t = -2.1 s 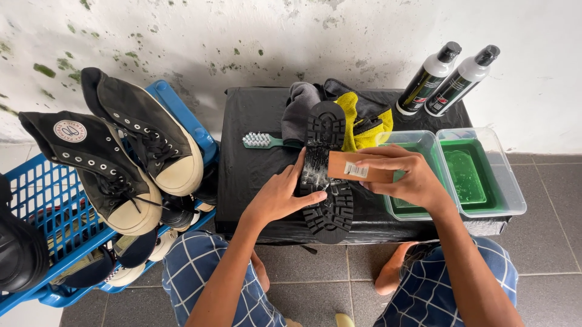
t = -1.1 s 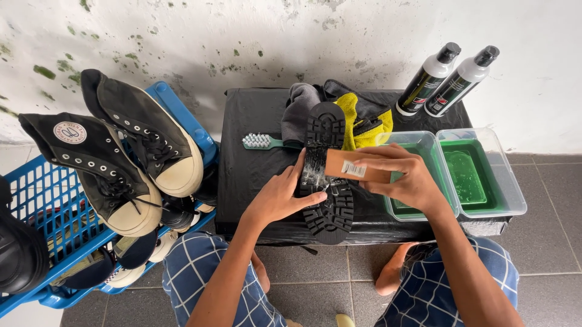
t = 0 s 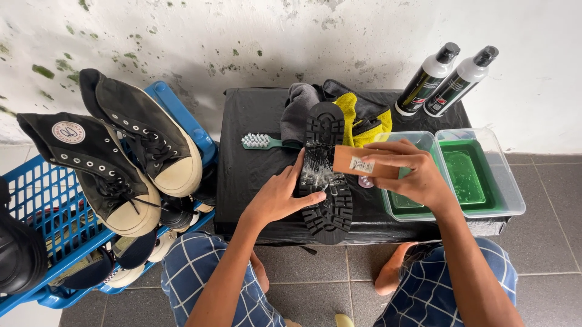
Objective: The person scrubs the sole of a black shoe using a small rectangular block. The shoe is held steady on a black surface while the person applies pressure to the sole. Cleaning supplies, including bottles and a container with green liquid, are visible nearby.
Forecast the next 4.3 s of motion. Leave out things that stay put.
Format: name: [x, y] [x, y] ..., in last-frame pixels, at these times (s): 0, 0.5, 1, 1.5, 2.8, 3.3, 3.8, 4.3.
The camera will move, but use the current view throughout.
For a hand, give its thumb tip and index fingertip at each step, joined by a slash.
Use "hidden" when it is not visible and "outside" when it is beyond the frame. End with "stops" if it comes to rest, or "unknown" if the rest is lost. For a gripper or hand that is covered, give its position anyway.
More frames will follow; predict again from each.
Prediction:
wooden block brush with barcode sticker: [366, 163] [364, 163] [359, 164] [356, 160] [362, 161] [358, 162] [351, 167] [349, 162]
right hand: [371, 180]/[365, 159] [370, 184]/[364, 161] [364, 184]/[355, 161] [360, 181]/[354, 156] [365, 182]/[359, 156] [361, 183]/[356, 157] [355, 187]/[348, 162] [353, 183]/[347, 158]

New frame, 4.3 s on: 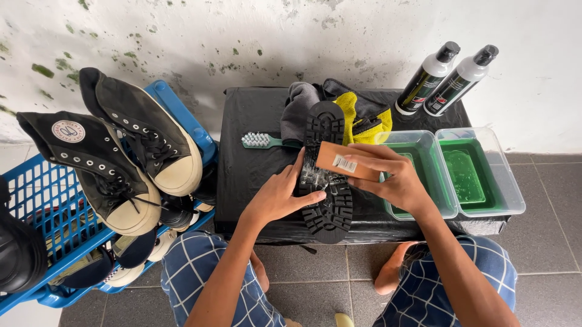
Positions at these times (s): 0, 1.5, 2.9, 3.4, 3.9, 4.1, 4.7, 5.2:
wooden block brush with barcode sticker: [349, 162] [358, 161] [361, 162] [364, 159] [362, 165] [360, 165] [353, 168] [355, 160]
right hand: [353, 182]/[348, 157] [362, 182]/[356, 157] [364, 182]/[357, 157] [370, 178]/[363, 153] [367, 185]/[359, 160] [365, 186]/[358, 161] [356, 190]/[349, 164] [358, 181]/[352, 158]

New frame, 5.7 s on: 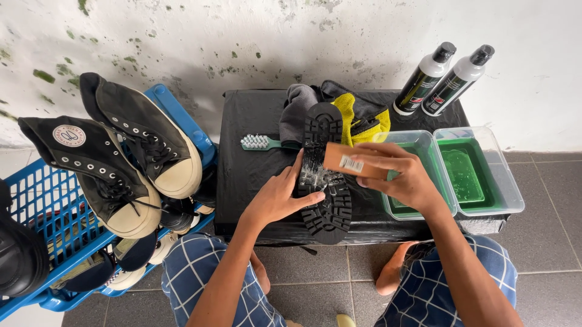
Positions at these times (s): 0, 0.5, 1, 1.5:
wooden block brush with barcode sticker: [356, 161] [349, 171] [347, 170] [347, 162]
right hand: [360, 181]/[354, 158] [352, 192]/[345, 167] [352, 188]/[344, 166] [350, 177]/[344, 158]

